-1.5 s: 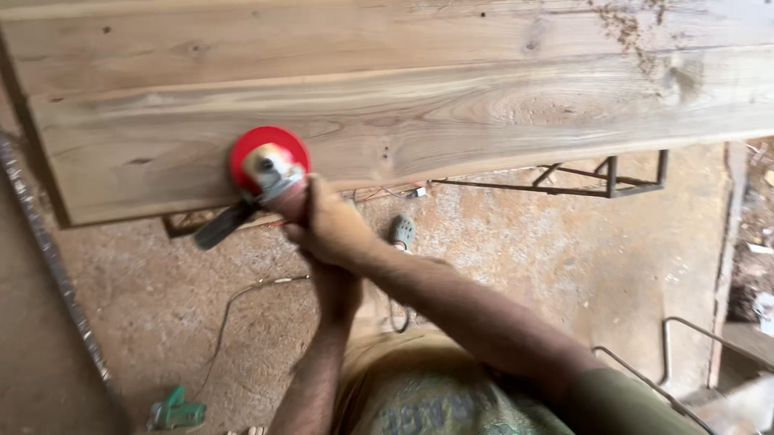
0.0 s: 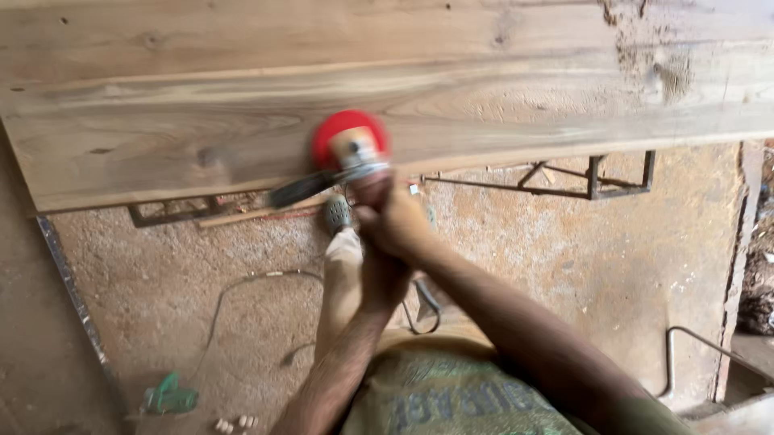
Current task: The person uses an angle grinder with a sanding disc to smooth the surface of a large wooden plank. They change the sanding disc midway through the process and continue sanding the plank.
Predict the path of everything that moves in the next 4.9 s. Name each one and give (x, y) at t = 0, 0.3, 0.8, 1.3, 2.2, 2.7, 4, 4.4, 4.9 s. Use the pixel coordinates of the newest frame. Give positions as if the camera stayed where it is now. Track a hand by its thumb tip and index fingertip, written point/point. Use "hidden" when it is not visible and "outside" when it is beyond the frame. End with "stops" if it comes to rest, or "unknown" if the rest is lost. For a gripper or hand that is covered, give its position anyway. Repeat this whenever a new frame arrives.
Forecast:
angle grinder with red sanding disc: (360, 169) (297, 154) (484, 136) (557, 135) (231, 130) (402, 116) (419, 101) (224, 98) (405, 65)
left hand: (419, 238)/(388, 204) (373, 214)/(349, 187) (530, 221)/(475, 177) (560, 223)/(524, 189) (323, 195)/(272, 181) (459, 199)/(402, 165) (436, 193)/(416, 165) (310, 168)/(275, 149) (451, 152)/(401, 124)
right hand: (361, 210)/(392, 174) (305, 196)/(332, 155) (468, 173)/(505, 146) (537, 166)/(558, 148) (244, 179)/(273, 126) (394, 156)/(431, 120) (401, 140)/(439, 118) (235, 145)/(268, 95) (392, 103)/(429, 80)

